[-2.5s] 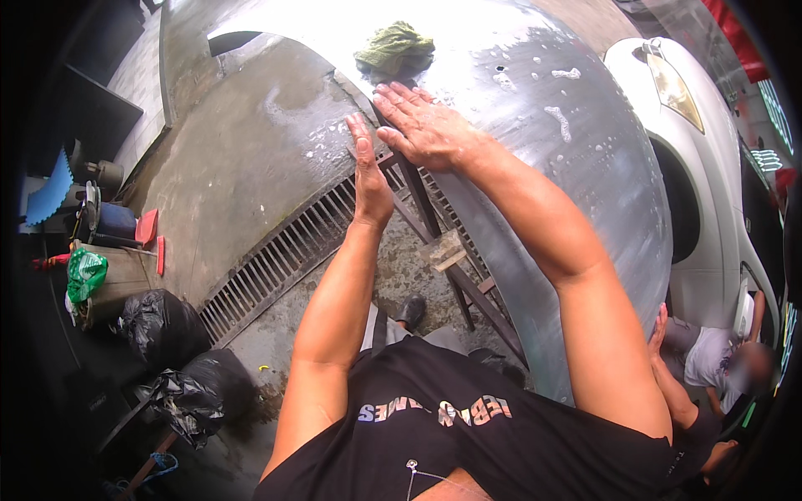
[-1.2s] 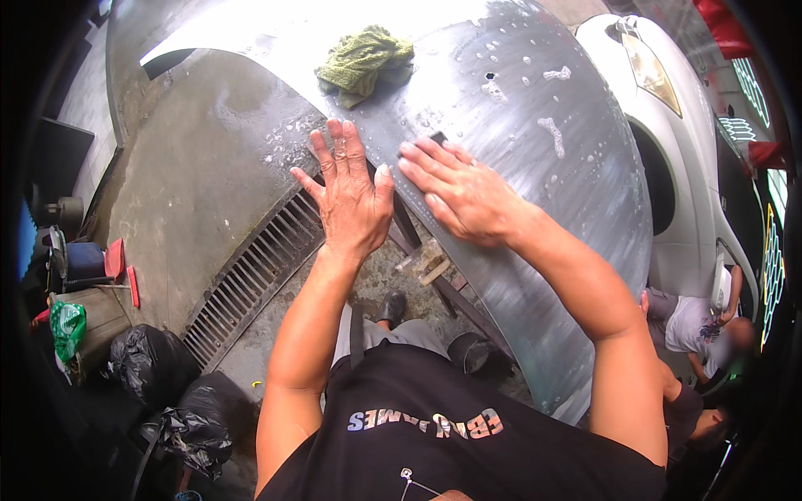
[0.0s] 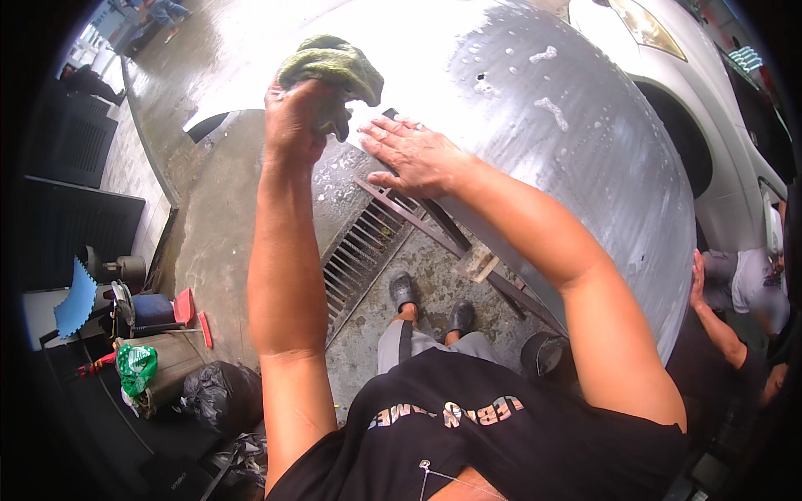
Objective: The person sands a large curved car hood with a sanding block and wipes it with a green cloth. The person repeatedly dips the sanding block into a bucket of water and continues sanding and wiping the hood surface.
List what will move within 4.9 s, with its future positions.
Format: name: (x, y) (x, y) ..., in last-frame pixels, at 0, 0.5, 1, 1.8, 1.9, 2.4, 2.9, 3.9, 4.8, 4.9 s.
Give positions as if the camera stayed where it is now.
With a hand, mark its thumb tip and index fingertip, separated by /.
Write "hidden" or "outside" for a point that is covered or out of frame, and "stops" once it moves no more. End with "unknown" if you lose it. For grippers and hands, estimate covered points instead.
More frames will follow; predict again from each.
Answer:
green cloth: (332, 75) (642, 318) (596, 218) (592, 193) (607, 200) (608, 193) (651, 306) (460, 110) (361, 105) (366, 105)
black sanding block: (388, 119) (592, 338) (595, 328) (599, 310) (588, 291) (623, 402) (573, 314) (560, 205) (498, 134) (507, 165)
left hand: (332, 80)/(336, 62) (637, 308)/(637, 293) (607, 207)/(599, 196) (596, 179)/(610, 175) (614, 186)/(626, 181) (630, 176)/(636, 172) (659, 303)/(660, 286) (469, 118)/(452, 91) (370, 111)/(348, 82) (372, 111)/(350, 81)
right hand: (374, 179)/(368, 135) (574, 378)/(585, 340) (492, 244)/(484, 208) (560, 361)/(581, 323) (546, 342)/(571, 302) (588, 421)/(610, 395) (573, 323)/(577, 296) (530, 250)/(537, 201) (459, 170)/(471, 132) (468, 195)/(480, 156)

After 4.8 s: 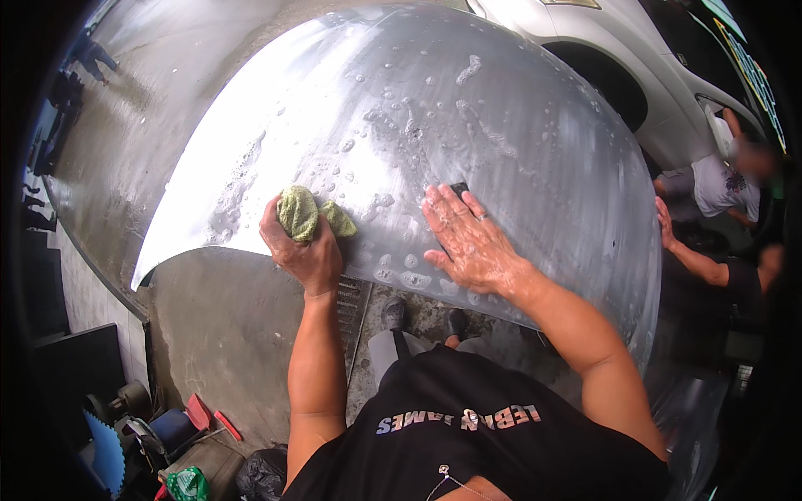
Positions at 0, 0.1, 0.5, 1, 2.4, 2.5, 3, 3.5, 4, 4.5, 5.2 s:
green cloth: (307, 214) (312, 214) (314, 217) (271, 225) (239, 223) (244, 215) (241, 218) (237, 222) (233, 222) (233, 222) (230, 215)
black sanding block: (456, 193) (475, 224) (472, 204) (429, 172) (442, 93) (476, 54) (514, 75) (527, 82) (541, 79) (556, 100) (575, 118)
left hand: (317, 213)/(283, 193) (319, 214)/(285, 193) (319, 218)/(284, 197) (270, 226)/(231, 214) (229, 216)/(201, 201) (232, 211)/(204, 195) (227, 209)/(203, 198) (226, 212)/(203, 198) (224, 212)/(200, 196) (224, 214)/(198, 200) (222, 209)/(196, 193)
right hand: (430, 245)/(427, 197) (447, 268)/(445, 221) (441, 245)/(443, 201) (403, 221)/(408, 170) (401, 127)/(416, 91) (432, 69)/(451, 50) (474, 78)/(494, 64) (488, 89)/(505, 74) (506, 77)/(521, 68) (521, 107)/(535, 91) (541, 116)/(556, 106)

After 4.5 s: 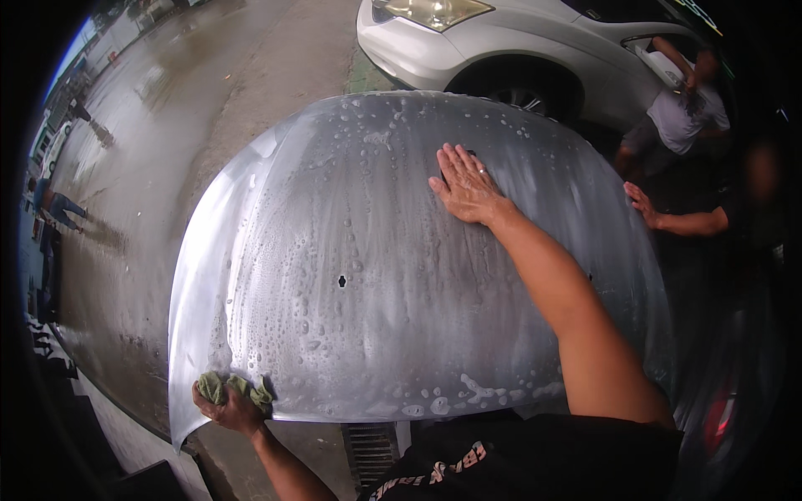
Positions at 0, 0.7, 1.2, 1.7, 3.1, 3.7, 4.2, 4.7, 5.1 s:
green cloth: (232, 390) (227, 384) (226, 376) (224, 378) (220, 393) (211, 389) (206, 391) (200, 388) (195, 378)
black sanding block: (467, 157) (495, 162) (522, 157) (523, 153) (564, 255) (585, 256) (604, 262) (614, 249) (610, 191)
left hand: (221, 385)/(196, 380) (218, 382)/(192, 375) (218, 377)/(191, 370) (215, 377)/(190, 370) (212, 387)/(187, 379) (207, 383)/(182, 378) (197, 377)/(177, 372) (190, 379)/(173, 374) (188, 370)/(166, 366)
right hand: (433, 186)/(444, 155) (459, 182)/(473, 157) (489, 186)/(495, 160) (495, 174)/(500, 149) (540, 286)/(545, 246) (560, 276)/(565, 239) (583, 283)/(588, 249) (596, 272)/(600, 242) (593, 205)/(596, 185)

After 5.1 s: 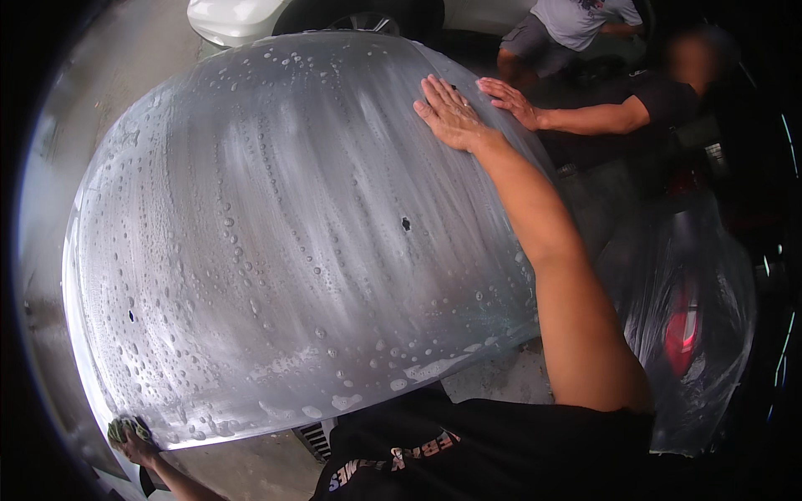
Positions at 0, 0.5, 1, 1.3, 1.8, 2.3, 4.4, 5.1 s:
green cloth: (129, 430) (127, 422) (128, 417) (127, 416) (130, 422) (127, 421) (267, 386) hidden
black sanding block: (451, 91) (511, 202) (480, 280) (454, 297) (405, 328) (342, 297) hidden (483, 281)
left hand: (120, 425)/(108, 430) (121, 417)/(108, 417) (123, 414)/(106, 412) (122, 410)/(105, 407) (123, 412)/(106, 410) (125, 419)/(108, 415) (221, 369)/(183, 356) (214, 373)/(201, 364)
right hand: (423, 117)/(431, 90) (488, 247)/(494, 201) (453, 336)/(454, 285) unknown

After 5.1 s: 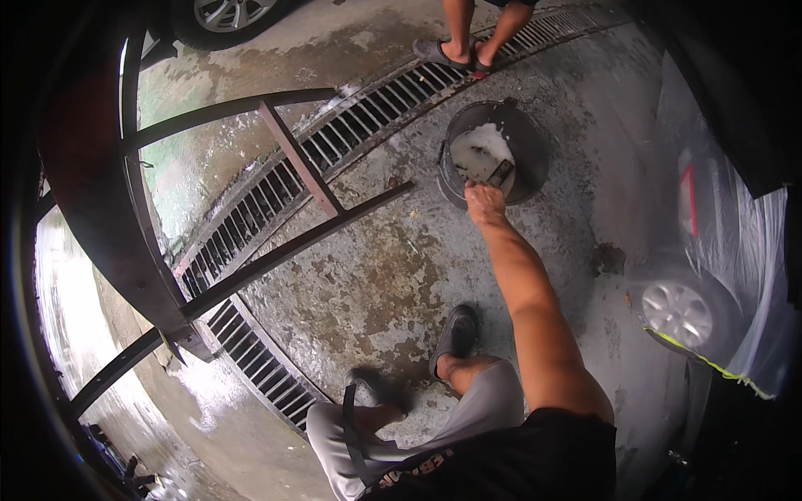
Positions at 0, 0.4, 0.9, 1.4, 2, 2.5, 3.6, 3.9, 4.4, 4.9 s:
black sanding block: (500, 174) (500, 174) (500, 174) (473, 242) (441, 313) hidden hidden hidden hidden hidden
black and yellow sandpaper sheet: hidden hidden hidden hidden (393, 319) (398, 343) (437, 394) (471, 406) (478, 420) (465, 425)
dark gray bucket: (494, 155) (463, 241) (415, 329) stops
left hand: (90, 368)/(84, 359) (106, 379)/(99, 369) (385, 354)/(387, 343) (398, 307)/(379, 309) (387, 324)/(383, 322) (385, 355)/(384, 350) (400, 390)/(419, 381) (381, 408)/(406, 394) (429, 428)/(441, 418) (393, 431)/(418, 408)
right hand: (474, 198)/(475, 190) (425, 281)/(423, 277) (387, 378)/(388, 372) (400, 304)/(413, 287) (428, 290)/(423, 305) (419, 329)/(427, 319) (467, 378)/(464, 368) (511, 375)/(505, 357) (540, 370)/(528, 321) (536, 379)/(530, 313)

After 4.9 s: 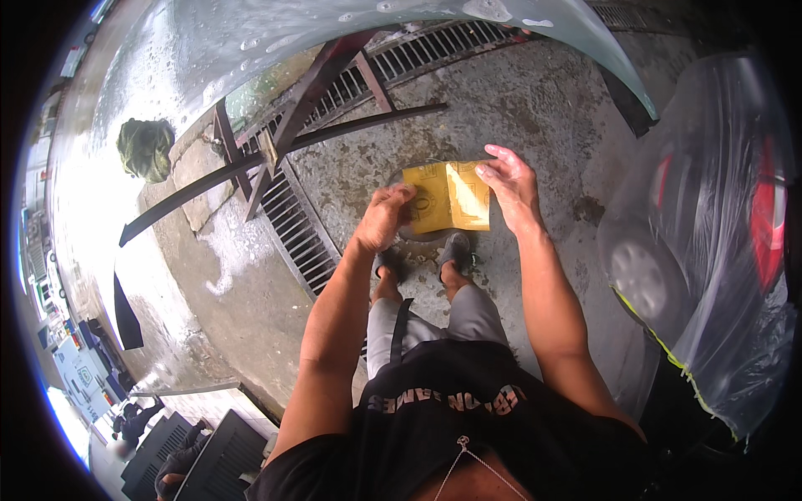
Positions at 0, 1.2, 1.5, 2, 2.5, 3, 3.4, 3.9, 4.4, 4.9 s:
green cloth: (145, 149) (145, 149) (148, 134) (374, 198) (423, 187) (415, 194) (270, 188) (124, 141) (104, 124) (110, 192)
black and yellow sandpaper sheet: (446, 197) (405, 223) (451, 241) (467, 240) (455, 241) (459, 233) hidden hidden hidden (142, 122)
left hand: (413, 191)/(425, 194) (314, 178)/(321, 176) (155, 134)/(132, 121) (382, 205)/(371, 174) (427, 191)/(424, 176) (401, 189)/(414, 184) (223, 191)/(255, 143) (140, 144)/(129, 128) (110, 131)/(100, 121) (120, 198)/(106, 198)
right hand: (478, 168)/(483, 149) (396, 246)/(400, 196) (447, 244)/(448, 223) (478, 230)/(471, 235) (460, 240)/(456, 235) (463, 234)/(469, 219) (353, 194)/(348, 162) (164, 136)/(144, 125) (155, 179)/(146, 159) (144, 149)/(139, 117)

